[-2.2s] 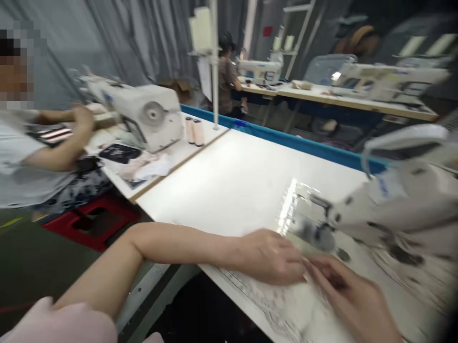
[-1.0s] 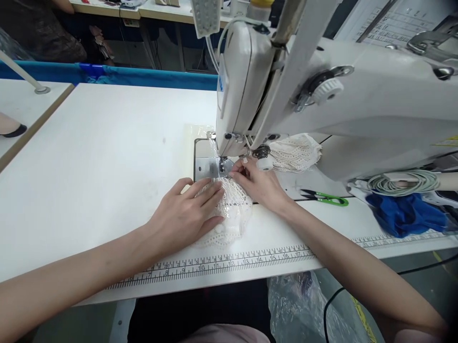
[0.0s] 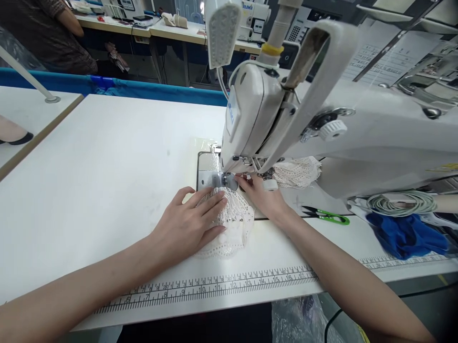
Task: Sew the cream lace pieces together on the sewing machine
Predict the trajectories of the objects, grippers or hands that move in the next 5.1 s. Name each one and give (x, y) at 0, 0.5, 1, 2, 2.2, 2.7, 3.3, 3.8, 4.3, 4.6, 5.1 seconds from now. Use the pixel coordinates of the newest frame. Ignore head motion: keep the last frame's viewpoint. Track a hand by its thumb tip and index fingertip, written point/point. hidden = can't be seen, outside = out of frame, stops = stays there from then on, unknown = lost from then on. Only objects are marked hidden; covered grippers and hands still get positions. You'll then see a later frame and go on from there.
cream lace piece: (229, 223) (226, 217) (229, 215) (230, 210) (231, 207) (224, 201) (231, 191) (228, 201) (228, 199) (228, 196) (227, 193)
left hand: (224, 221)/(229, 200) (226, 216)/(230, 197) (227, 214)/(231, 193) (226, 214)/(230, 191) (226, 213)/(229, 190) (215, 232)/(213, 222) (225, 196)/(218, 203) (221, 210)/(218, 214) (217, 214)/(229, 207) (217, 208)/(228, 202) (216, 200)/(227, 195)
right hand: (238, 176)/(239, 180) (236, 197)/(230, 189) (235, 196)/(233, 185) (237, 193)/(234, 184) (237, 192)/(234, 182) (244, 216)/(243, 220) (245, 190)/(234, 193) (238, 208)/(231, 210) (242, 210)/(231, 212) (244, 205)/(230, 206) (239, 198)/(230, 199)

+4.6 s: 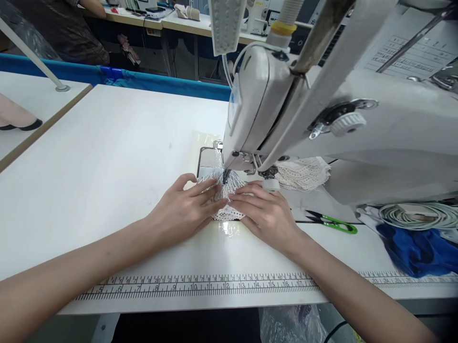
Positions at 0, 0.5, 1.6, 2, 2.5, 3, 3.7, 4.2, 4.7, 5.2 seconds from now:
cream lace piece: (227, 194) (226, 191) (226, 192) (225, 188) (224, 181) (220, 177) (219, 170) (217, 163) (217, 160) (219, 165)
left hand: (215, 205)/(227, 200) (215, 198)/(226, 193) (221, 208)/(227, 205) (217, 208)/(228, 203) (219, 198)/(229, 193) (220, 209)/(227, 197) (220, 205)/(227, 191) (222, 200)/(227, 184) (221, 201)/(226, 183) (213, 194)/(213, 176)
right hand: (243, 204)/(228, 205) (238, 197)/(229, 197) (236, 205)/(231, 206) (237, 203)/(231, 206) (236, 194)/(229, 195) (232, 202)/(228, 198) (233, 197)/(229, 188) (233, 192)/(230, 183) (233, 191)/(232, 186) (245, 188)/(235, 185)

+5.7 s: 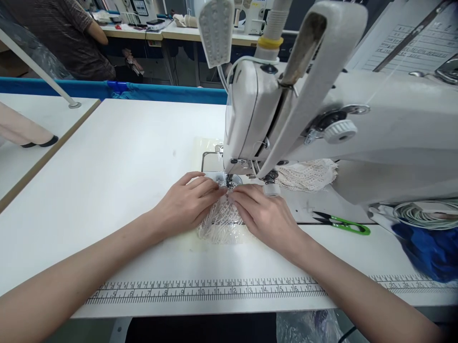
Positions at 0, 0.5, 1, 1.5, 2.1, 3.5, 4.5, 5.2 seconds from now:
cream lace piece: (223, 215) (231, 214) (234, 213) (236, 212) (236, 207) (232, 206) (227, 188) (223, 176)
left hand: (214, 198)/(227, 192) (225, 215)/(231, 198) (228, 215)/(233, 196) (227, 213)/(232, 194) (222, 215)/(225, 211) (220, 213)/(230, 202) (224, 211)/(229, 198) (226, 212)/(230, 194)
right hand: (239, 200)/(231, 196) (236, 197)/(236, 181) (236, 196)/(236, 186) (237, 195)/(236, 178) (231, 236)/(232, 202) (248, 205)/(232, 203) (241, 202)/(232, 198) (248, 197)/(232, 192)

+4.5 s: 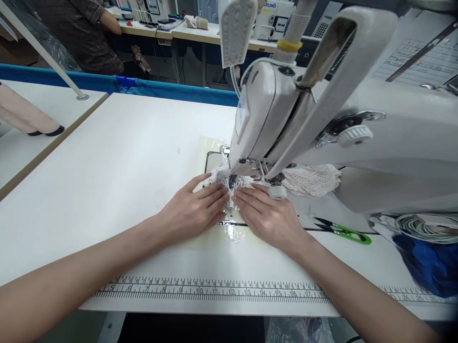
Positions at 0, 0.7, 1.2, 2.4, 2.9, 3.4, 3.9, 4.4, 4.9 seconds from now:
cream lace piece: (231, 188) (228, 176) (227, 174) (193, 222) (223, 239) (214, 227) (214, 220) (213, 225) (214, 227)
left hand: (227, 211)/(232, 198) (229, 212)/(234, 195) (229, 209)/(234, 191) (200, 180)/(198, 177) (222, 215)/(216, 212) (211, 206)/(218, 198) (219, 204)/(221, 208) (221, 208)/(212, 217) (221, 208)/(224, 208)
right hand: (244, 203)/(235, 198) (252, 198)/(236, 192) (251, 198)/(234, 194) (238, 217)/(222, 210) (231, 216)/(235, 208) (230, 220)/(231, 207) (233, 210)/(234, 200) (234, 211)/(233, 205) (234, 214)/(233, 205)

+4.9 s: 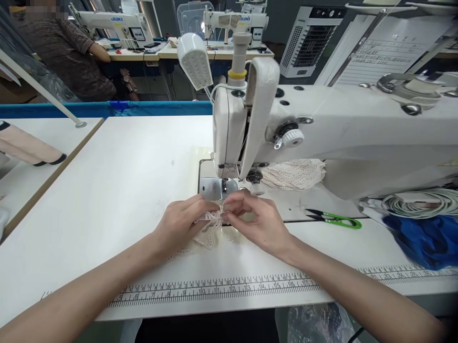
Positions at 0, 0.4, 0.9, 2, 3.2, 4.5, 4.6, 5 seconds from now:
cream lace piece: (208, 230) (207, 230) (208, 230) (211, 228) (208, 229) (213, 205) stops
left hand: (213, 211)/(215, 211) (212, 209)/(217, 210) (212, 209)/(217, 210) (210, 215)/(218, 214) (219, 215)/(217, 196) (225, 211)/(228, 195) stops
right hand: (225, 215)/(223, 207) (225, 217)/(225, 210) (225, 215)/(226, 208) (228, 213)/(222, 215) (228, 205)/(227, 210) (240, 203)/(230, 194) stops

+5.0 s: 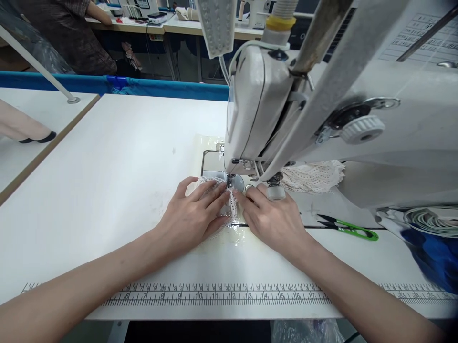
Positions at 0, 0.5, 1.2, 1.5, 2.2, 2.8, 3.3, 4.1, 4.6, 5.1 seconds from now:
cream lace piece: (218, 200) (217, 198) (220, 197) (225, 192) (226, 197) (220, 193) (218, 190) (215, 184) (213, 176) (211, 170)
left hand: (229, 212)/(234, 194) (228, 208)/(232, 191) (204, 196)/(223, 194) (217, 191)/(232, 189) (224, 207)/(232, 206) (221, 214)/(232, 203) (221, 205)/(233, 196) (221, 214)/(232, 203) (220, 204)/(230, 194) (221, 202)/(230, 190)
right hand: (250, 201)/(236, 191) (249, 196)/(237, 187) (240, 197)/(234, 196) (240, 190)/(235, 187) (240, 202)/(235, 203) (245, 205)/(238, 209) (245, 198)/(236, 201) (235, 208)/(234, 200) (236, 201)/(234, 193) (235, 199)/(234, 189)

